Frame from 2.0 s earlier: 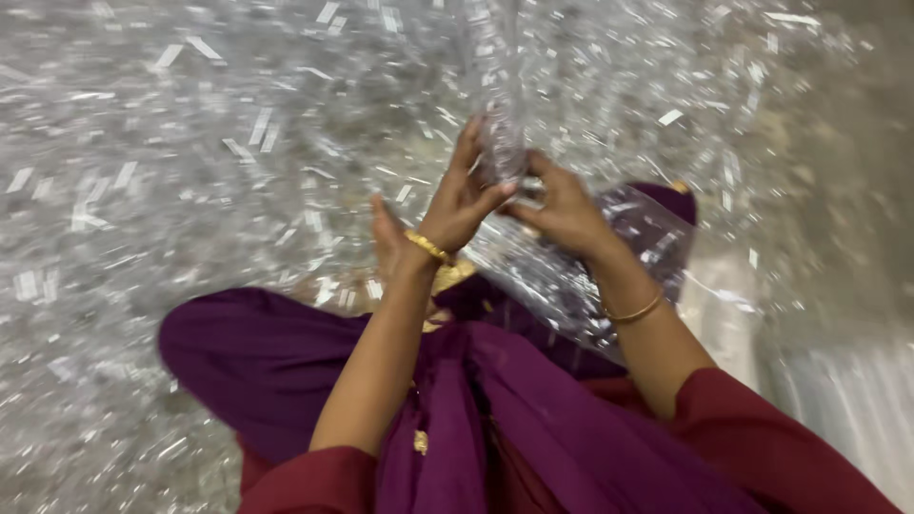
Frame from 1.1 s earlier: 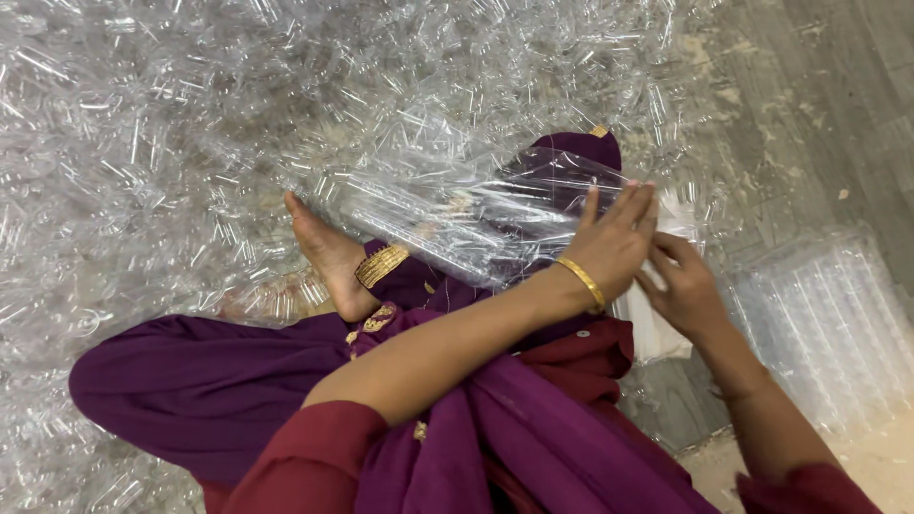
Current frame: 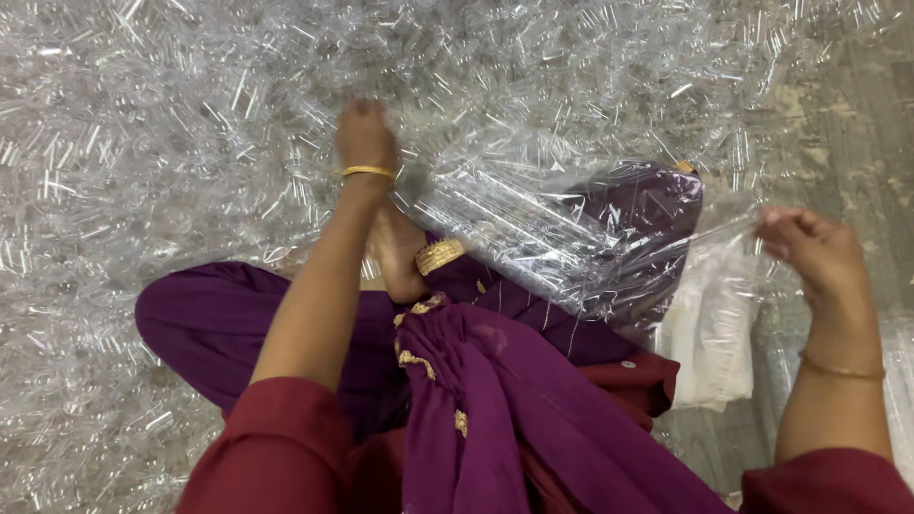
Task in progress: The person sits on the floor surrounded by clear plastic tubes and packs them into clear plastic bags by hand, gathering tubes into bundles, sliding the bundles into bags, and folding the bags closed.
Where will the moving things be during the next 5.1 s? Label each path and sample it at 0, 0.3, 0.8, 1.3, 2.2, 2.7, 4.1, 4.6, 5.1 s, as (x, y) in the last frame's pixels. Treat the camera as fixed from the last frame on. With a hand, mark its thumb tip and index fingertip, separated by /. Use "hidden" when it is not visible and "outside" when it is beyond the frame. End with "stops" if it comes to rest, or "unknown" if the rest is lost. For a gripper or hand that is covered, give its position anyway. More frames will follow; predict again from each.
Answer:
clear plastic bag of tubes: (557, 236) (536, 203) stops
bundle of clear plastic tubes: hidden hidden (320, 186) (365, 207) (365, 207) (363, 195) (343, 166) (349, 165) (334, 145)
left hand: (379, 117)/(385, 99) (359, 156)/(345, 127) (318, 184)/(306, 156) (350, 193)/(359, 169) (349, 184)/(356, 164) (355, 185)/(351, 160) (369, 204)/(324, 166) (358, 209)/(323, 164) (349, 196)/(305, 157)
right hand: (767, 217)/(765, 215) (614, 118)/(619, 90) (426, 153)/(426, 149) (432, 142)/(420, 116) (390, 138)/(383, 134) (376, 143)/(360, 139) (379, 112)/(358, 80) (415, 94)/(400, 84) (390, 108)/(380, 77)

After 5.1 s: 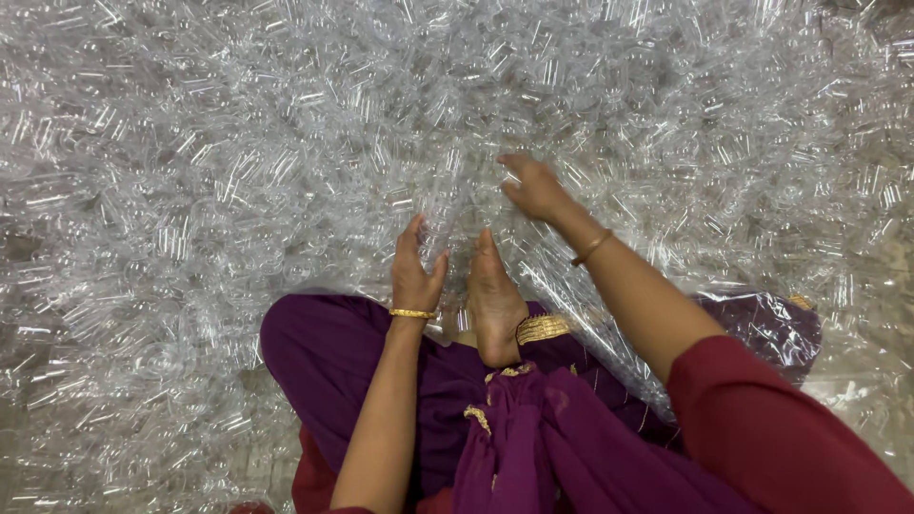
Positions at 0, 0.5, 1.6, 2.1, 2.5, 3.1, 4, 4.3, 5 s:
bundle of clear plastic tubes: (446, 207) (459, 204) (469, 198) (384, 131) (340, 139) (373, 130) (452, 142) (474, 149) (478, 180)
left hand: (445, 254)/(418, 213) (448, 262)/(429, 213) (447, 266)/(432, 220) (453, 197)/(407, 169) (425, 191)/(380, 170) (434, 178)/(406, 147) (466, 189)/(451, 149) (467, 186)/(450, 138) (403, 125)/(393, 107)
right hand: (498, 182)/(496, 154) (526, 149)/(524, 151) (521, 145)/(509, 134) (504, 224)/(497, 192) (495, 231)/(483, 195) (466, 235)/(467, 197) (505, 244)/(508, 203) (515, 253)/(522, 214) (539, 271)/(548, 229)

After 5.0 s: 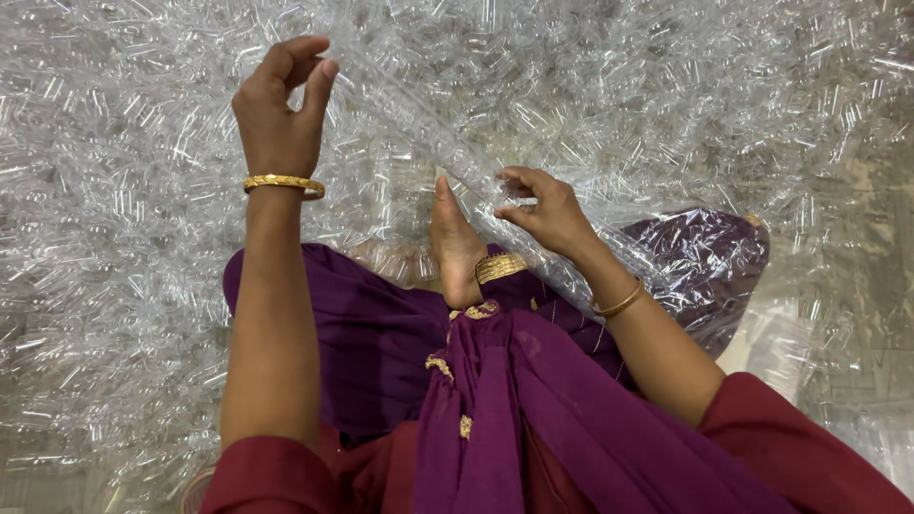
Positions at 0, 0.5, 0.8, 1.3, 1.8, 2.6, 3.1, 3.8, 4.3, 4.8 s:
clear plastic bag of tubes: (643, 257) (643, 257) (643, 257) (643, 257) (602, 253) (614, 264) (622, 249) stops
bundle of clear plastic tubes: (421, 121) (454, 147) (480, 152) (817, 200) (735, 317) hidden hidden hidden hidden hidden
bundle of clear plastic tubes: hidden hidden hidden hidden hidden hidden hidden (447, 178) (333, 182) (387, 181)
left hand: (332, 63)/(321, 46) (367, 136)/(358, 95) (397, 144)/(389, 96) (745, 350)/(750, 329) (727, 302)/(766, 278) (521, 179)/(536, 160) (498, 178)/(497, 153) (460, 193)/(442, 148) (338, 166)/(317, 162) (395, 170)/(375, 161)
right hand: (497, 215)/(503, 172) (525, 224)/(534, 182) (546, 223)/(557, 183) (797, 295)/(848, 267) (778, 381)/(810, 352) (805, 275)/(806, 268) (529, 180)/(519, 157) (467, 161)/(458, 170) (501, 194)/(503, 168) (515, 150)/(525, 137)

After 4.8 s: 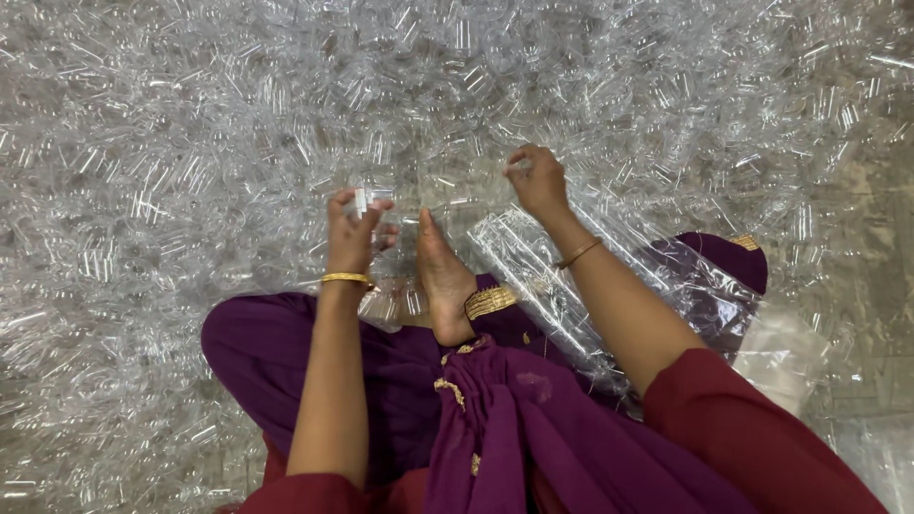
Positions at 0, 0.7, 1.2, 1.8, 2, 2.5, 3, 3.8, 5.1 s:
bundle of clear plastic tubes: (368, 211) (441, 207) (420, 222) (387, 220) (411, 201) (391, 206) (406, 193) (408, 189) (438, 174)
left hand: (376, 200)/(355, 191) (448, 214)/(431, 176) (435, 249)/(413, 184) (391, 254)/(370, 202) (403, 249)/(390, 197) (388, 253)/(368, 203) (400, 249)/(380, 198) (394, 253)/(377, 204) (401, 256)/(390, 205)
right hand: (500, 169)/(510, 154) (462, 169)/(451, 172) (455, 157)/(468, 137) (447, 192)/(451, 167) (451, 173)/(430, 148) (446, 174)/(447, 143) (453, 143)/(472, 107) (471, 200)/(478, 185) (497, 136)/(491, 97)

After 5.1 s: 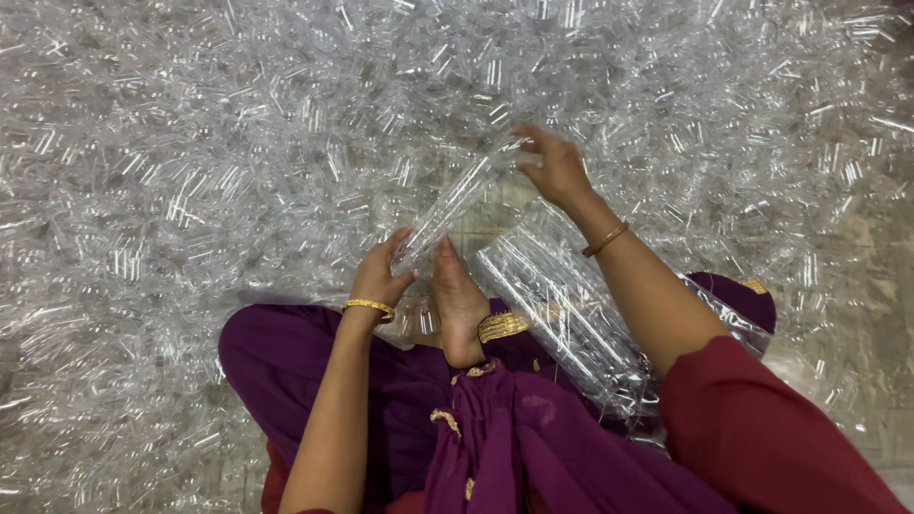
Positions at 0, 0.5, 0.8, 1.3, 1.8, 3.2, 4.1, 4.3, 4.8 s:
clear plastic bag of tubes: (607, 311) (607, 311) (607, 311) (607, 311) (590, 302) (605, 310) outside outside (613, 382)
bundle of clear plastic tubes: (457, 200) (510, 140) (613, 235) (724, 282) (767, 413) hidden hidden hidden hidden
left hand: (415, 276)/(407, 226) (496, 241)/(485, 185) (537, 171)/(554, 100) (610, 166)/(634, 139) (713, 345)/(714, 340) (811, 463)/(809, 450) outside (620, 441)/(617, 434) (577, 356)/(571, 331)
right hand: (516, 168)/(513, 131) (496, 261)/(496, 223) (663, 297)/(687, 263) (778, 355)/(821, 326) (810, 482)/(850, 471) (854, 405)/(862, 390) outside outside (714, 416)/(702, 408)

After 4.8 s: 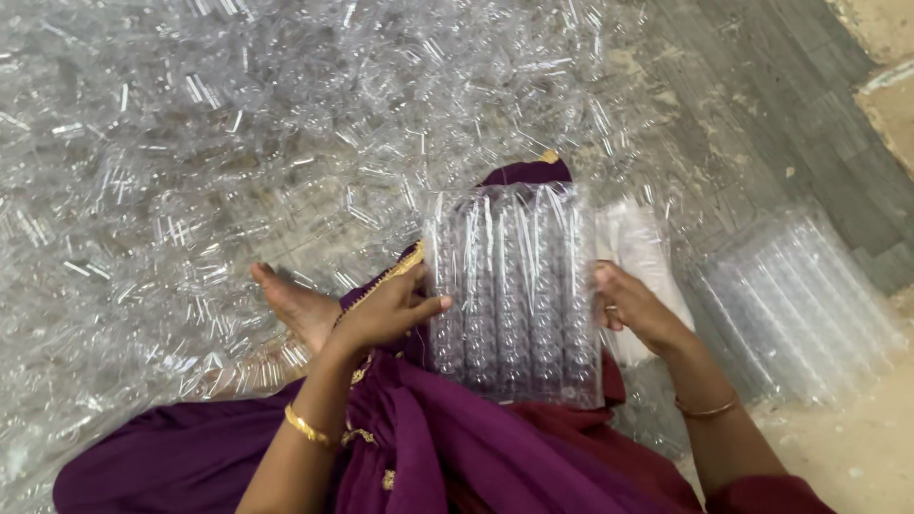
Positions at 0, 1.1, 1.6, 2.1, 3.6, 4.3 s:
clear plastic bag of tubes: (511, 300) (814, 307) (775, 298) stops
empty clear plastic bag: hidden (606, 274) (605, 269) (308, 245) (322, 299) (316, 303)
left hand: (445, 301)/(439, 280) (306, 312)/(315, 291) (134, 268)/(138, 252) (413, 204)/(424, 183) (346, 226)/(335, 203) (346, 205)/(335, 193)
right hand: (595, 280)/(589, 277) (821, 337)/(776, 339) (706, 274)/(698, 278) (447, 190)/(433, 155) (391, 213)/(387, 198) (373, 204)/(381, 209)

